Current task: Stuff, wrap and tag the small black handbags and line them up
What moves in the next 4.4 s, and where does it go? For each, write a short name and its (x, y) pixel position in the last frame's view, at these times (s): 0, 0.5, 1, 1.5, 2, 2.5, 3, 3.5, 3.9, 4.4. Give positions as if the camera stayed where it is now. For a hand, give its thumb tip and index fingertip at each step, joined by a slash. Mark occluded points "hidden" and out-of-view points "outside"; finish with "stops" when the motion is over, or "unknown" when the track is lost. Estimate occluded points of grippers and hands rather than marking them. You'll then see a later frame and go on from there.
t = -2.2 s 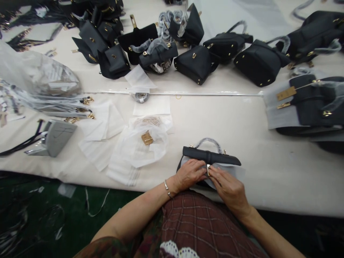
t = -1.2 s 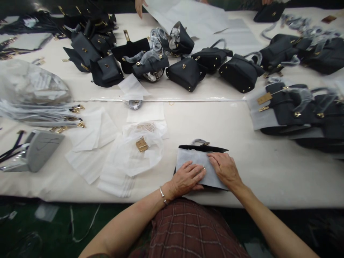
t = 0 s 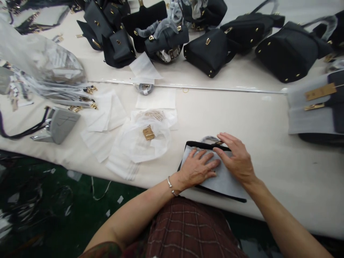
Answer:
white foam sheet: (215, 174) (211, 170) (208, 170) (209, 174) (211, 175) (212, 173) (211, 174) (212, 175) (212, 174) (210, 169)
left hand: (217, 175)/(218, 162) (217, 174)/(219, 161) (218, 147)/(219, 136) (216, 170)/(217, 165) (215, 169)/(216, 164) (212, 167)/(211, 166) (214, 198)/(215, 183) (212, 192)/(215, 180) (213, 195)/(209, 181) (213, 195)/(211, 182)
right hand: (217, 149)/(218, 138) (223, 159)/(224, 148) (214, 161)/(213, 157) (220, 163)/(218, 163) (221, 165)/(225, 163) (217, 171)/(214, 162) (220, 174)/(217, 168) (217, 180)/(214, 177) (215, 181)/(212, 178) (216, 177)/(210, 174)

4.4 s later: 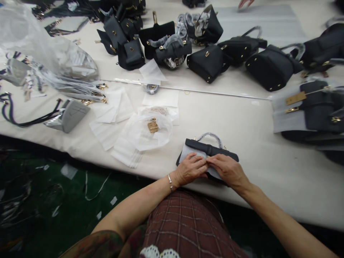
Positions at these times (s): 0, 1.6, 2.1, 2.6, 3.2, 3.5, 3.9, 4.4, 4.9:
small black handbag: (210, 158) (217, 123) (220, 126) (222, 128) stops
white foam sheet: (207, 162) (197, 129) (198, 131) stops
brown hang tag with string: hidden hidden (152, 129) (134, 155) (161, 157) (167, 155) (181, 151) (197, 146) (208, 130)
left hand: (209, 179)/(207, 168) (187, 129)/(187, 124) (146, 130)/(147, 131) (134, 134)/(137, 141) (170, 144)/(169, 147) (178, 142)/(176, 145) (183, 135)/(182, 139) (204, 135)/(203, 138) (218, 113)/(223, 115)

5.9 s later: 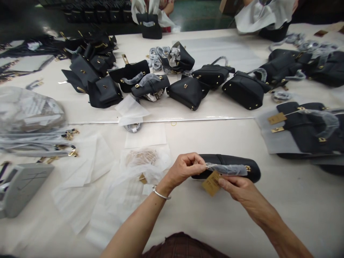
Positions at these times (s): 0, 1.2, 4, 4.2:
brown hang tag with string: (212, 183) (195, 156) hidden hidden
small black handbag: (188, 92) (188, 92) (209, 187) (209, 199)
left hand: (207, 168)/(203, 170) (183, 152)/(179, 155) (212, 183)/(202, 172) (221, 188)/(210, 181)
right hand: (217, 179)/(215, 180) (244, 187)/(248, 184) (215, 190)/(217, 166) (213, 197)/(205, 179)

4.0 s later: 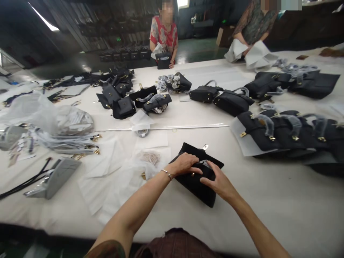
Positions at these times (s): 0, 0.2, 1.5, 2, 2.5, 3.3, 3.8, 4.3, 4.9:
small black handbag: (198, 174) (199, 185) (171, 188) (180, 193) (190, 198) (198, 200) (201, 196) stops
white foam sheet: hidden hidden (97, 164) (105, 159) (104, 175) (206, 216) (209, 214) (205, 208) (205, 207)
left hand: (201, 173)/(195, 165) (208, 177)/(201, 174) (173, 170)/(177, 164) (97, 161)/(93, 161) (110, 165)/(115, 173) (191, 204)/(191, 182) (200, 197)/(196, 193) (208, 208)/(210, 202) (203, 216)/(205, 210)
right hand: (203, 177)/(206, 161) (202, 184)/(198, 172) unknown

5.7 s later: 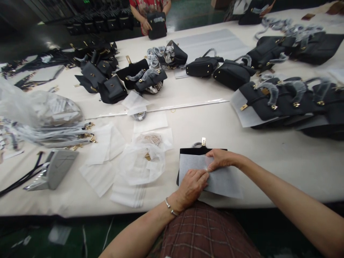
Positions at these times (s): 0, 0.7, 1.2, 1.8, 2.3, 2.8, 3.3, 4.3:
small black handbag: (204, 169) (204, 169) (202, 169) (203, 168) (202, 170) (204, 172) (201, 175) (207, 176)
white foam sheet: (210, 176) (210, 175) (202, 171) (204, 171) (207, 173) (211, 175) (207, 182) (210, 184)
left hand: (208, 184)/(210, 175) (207, 184)/(209, 175) (206, 181)/(206, 169) (207, 185)/(211, 176) (206, 184)/(207, 173) (205, 181)/(209, 175) (206, 183)/(205, 173) (207, 187)/(202, 180)
right hand: (209, 170)/(212, 164) (210, 170)/(209, 166) (206, 172)/(205, 171) (210, 175)/(208, 171) (210, 160)/(209, 160) (204, 150)/(202, 147) (207, 164)/(206, 163) (209, 178)/(204, 178)

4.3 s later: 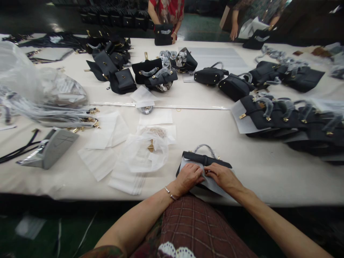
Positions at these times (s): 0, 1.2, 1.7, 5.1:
small black handbag: (206, 171) (205, 169) (204, 172) (206, 146)
left hand: (205, 180)/(201, 174) (194, 174)/(189, 162) (193, 157)/(187, 159) (146, 146)/(148, 149)
right hand: (208, 173)/(203, 173) (211, 172)/(216, 165) (220, 164)/(216, 167) unknown

